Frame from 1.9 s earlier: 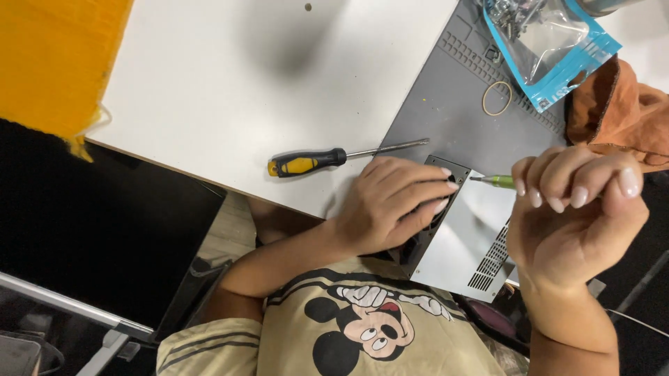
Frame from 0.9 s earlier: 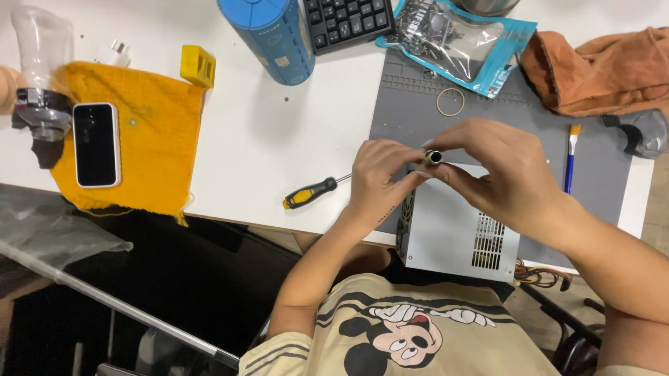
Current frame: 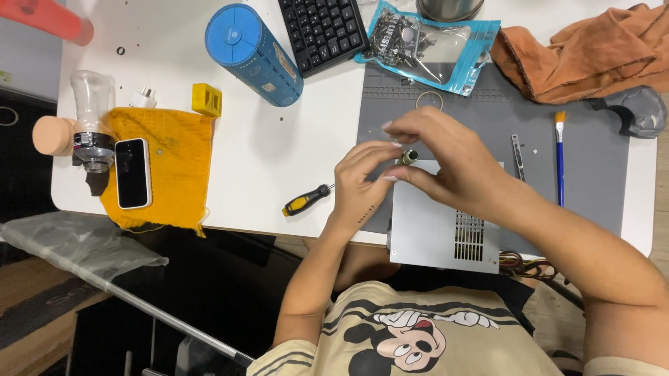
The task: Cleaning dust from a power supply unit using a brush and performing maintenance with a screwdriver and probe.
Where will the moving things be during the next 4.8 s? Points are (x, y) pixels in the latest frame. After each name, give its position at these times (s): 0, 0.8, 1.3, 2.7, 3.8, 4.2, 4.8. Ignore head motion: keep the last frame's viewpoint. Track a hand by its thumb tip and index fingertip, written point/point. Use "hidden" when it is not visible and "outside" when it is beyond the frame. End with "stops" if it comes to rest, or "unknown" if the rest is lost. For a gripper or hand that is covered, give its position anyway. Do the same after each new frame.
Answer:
green precision screwdriver: (408, 158) (405, 150) (409, 153) (398, 162) (485, 122) (428, 141) (402, 161)
right hand: (388, 177)/(387, 132) (410, 155)/(387, 143) (412, 163)/(386, 134) (400, 167)/(376, 159) (463, 133)/(477, 103) (412, 151)/(411, 131) (407, 168)/(373, 133)

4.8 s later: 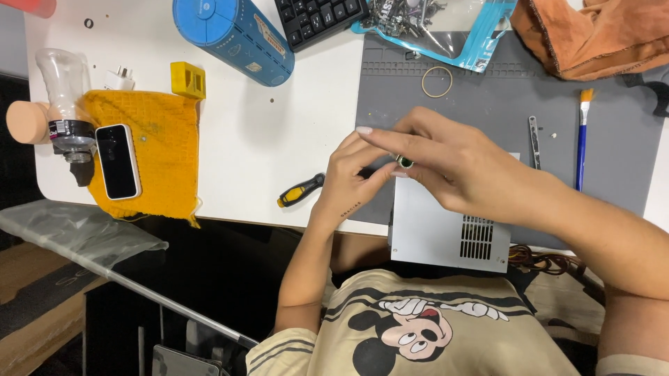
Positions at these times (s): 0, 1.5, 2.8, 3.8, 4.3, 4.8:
green precision screwdriver: (403, 161) (408, 146) (427, 132) (511, 149) (434, 267) (430, 265)
small silver case screw: hidden hidden (406, 158) (363, 69) hidden hidden
left hand: (396, 161)/(399, 152) (396, 154)/(400, 150) (406, 158)/(407, 153) (354, 73)/(364, 63) (391, 268)/(379, 239) (386, 260)/(376, 243)
right hand: (409, 166)/(369, 131) (388, 163)/(378, 119) (425, 144)/(417, 126) (500, 161)/(521, 139) (432, 278)/(443, 255) (418, 270)/(433, 265)

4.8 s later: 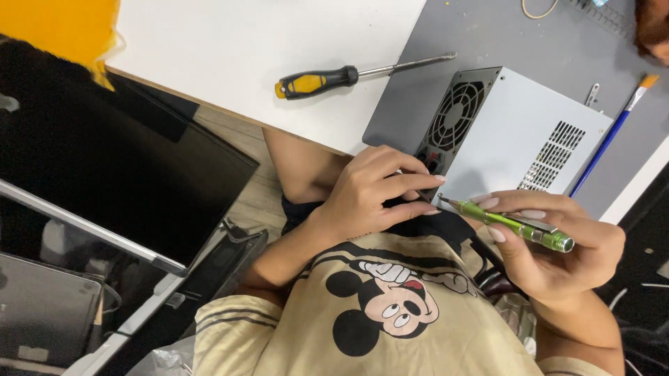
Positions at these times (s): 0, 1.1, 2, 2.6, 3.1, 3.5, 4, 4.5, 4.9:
green precision screwdriver: (508, 223) (481, 225) (448, 212) (512, 273) (494, 267) (499, 256) (507, 238) stops
left hand: (437, 205)/(439, 182) (440, 207)/(426, 183) (436, 182)/(434, 182) (431, 171)/(442, 185) (443, 175)/(452, 185) (444, 176)/(463, 180) (444, 157)/(437, 180) (449, 161)/(432, 183) (444, 155)/(438, 180)
right hand: (492, 226)/(507, 223) (473, 229)/(522, 234) (470, 255)/(517, 259) (557, 326)/(519, 314) (515, 295)/(494, 273) (520, 270)/(479, 261) (467, 277)/(533, 215) (462, 243)/(530, 204) (465, 244)/(499, 215)

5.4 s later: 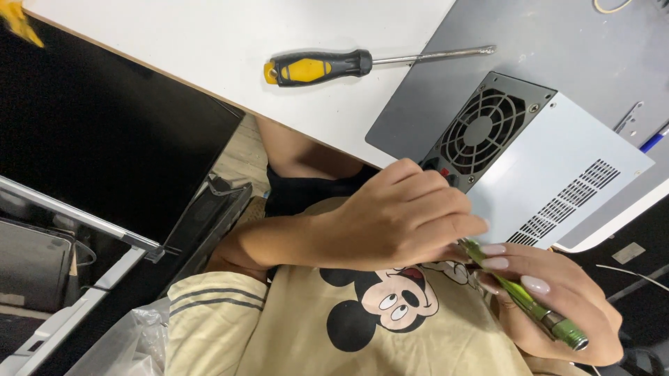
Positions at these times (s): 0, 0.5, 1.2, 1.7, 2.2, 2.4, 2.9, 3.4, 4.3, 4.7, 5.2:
green precision screwdriver: (523, 296) (575, 307) (534, 289) (512, 298) (512, 294) (514, 294) (515, 298) (520, 309) (667, 291) outside (618, 328)
left hand: (474, 222)/(479, 222) (463, 227)/(445, 232) (467, 236)/(472, 223) (463, 229)/(458, 231) (465, 225)/(441, 231) (459, 231)/(458, 219) (466, 234)/(457, 231) (463, 231)/(451, 233) outside outside (580, 285)/(573, 278)
right hand: (497, 287)/(530, 274) (550, 301)/(601, 301) (512, 285)/(544, 279) (470, 296)/(514, 276) (474, 281)/(514, 277) (490, 283)/(546, 290) (475, 305)/(515, 282) (493, 306)/(501, 297) (656, 286)/outside (664, 297)/outside (600, 320)/(622, 321)

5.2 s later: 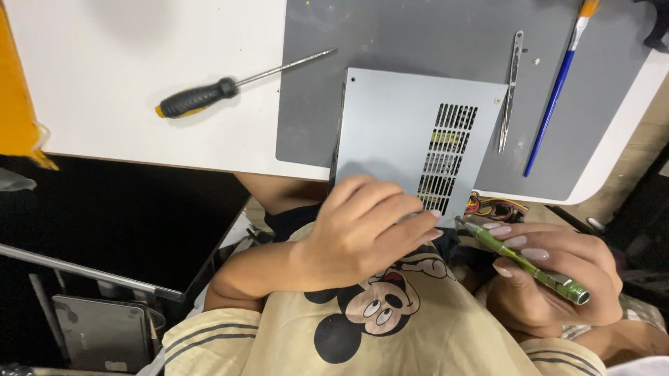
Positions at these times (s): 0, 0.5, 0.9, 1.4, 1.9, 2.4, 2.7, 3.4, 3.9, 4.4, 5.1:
green precision screwdriver: (525, 262) (511, 273) (517, 280) (496, 265) (481, 268) (498, 268) (506, 268) (519, 287) (526, 275) (520, 269) (515, 275)
left hand: (440, 225)/(427, 219) (447, 201)/(436, 216) (452, 204)/(442, 226) (441, 204)/(435, 228) (447, 203)/(431, 236) (442, 207)/(436, 238) (438, 196)/(428, 231) (461, 202)/(468, 212) (454, 198)/(448, 225) (460, 207)/(446, 227) (464, 209)/(466, 220)
right hand: (503, 258)/(531, 254) (485, 269)/(515, 260) (497, 284)/(493, 268) (554, 335)/(508, 307) (498, 307)/(503, 310) (506, 327)/(523, 311) (486, 288)/(519, 270) (540, 300)/(506, 275) (485, 290)/(532, 267) (477, 272)/(551, 261) (481, 293)/(537, 254)

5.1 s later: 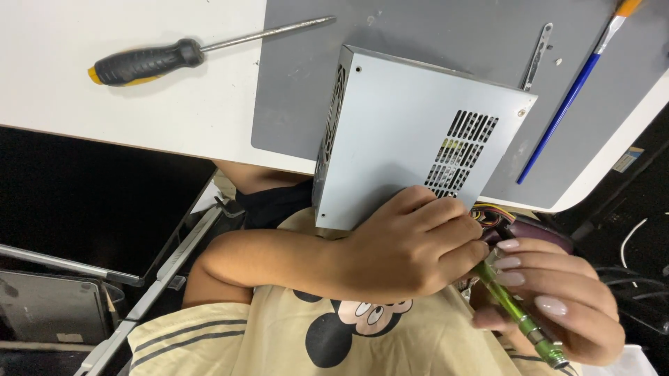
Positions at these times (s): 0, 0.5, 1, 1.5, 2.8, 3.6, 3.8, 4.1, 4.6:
green precision screwdriver: (517, 310) (531, 305) (522, 305) (508, 317) (546, 307) (605, 321) (603, 260) (558, 178) (570, 186)
left hand: (474, 237)/(473, 247) (478, 232)/(464, 249) (468, 222)/(464, 240) (471, 227)/(471, 233) (465, 220)/(469, 232) (521, 277)/(493, 269) (463, 155)/(452, 151) outside outside
right hand: (475, 319)/(548, 296) (464, 303)/(523, 276) (500, 309)/(534, 287) (518, 333)/(504, 297) (520, 305)/(505, 301) (546, 312)/(617, 303) (565, 253)/(626, 241) (554, 180)/(586, 156) (560, 187)/(595, 166)

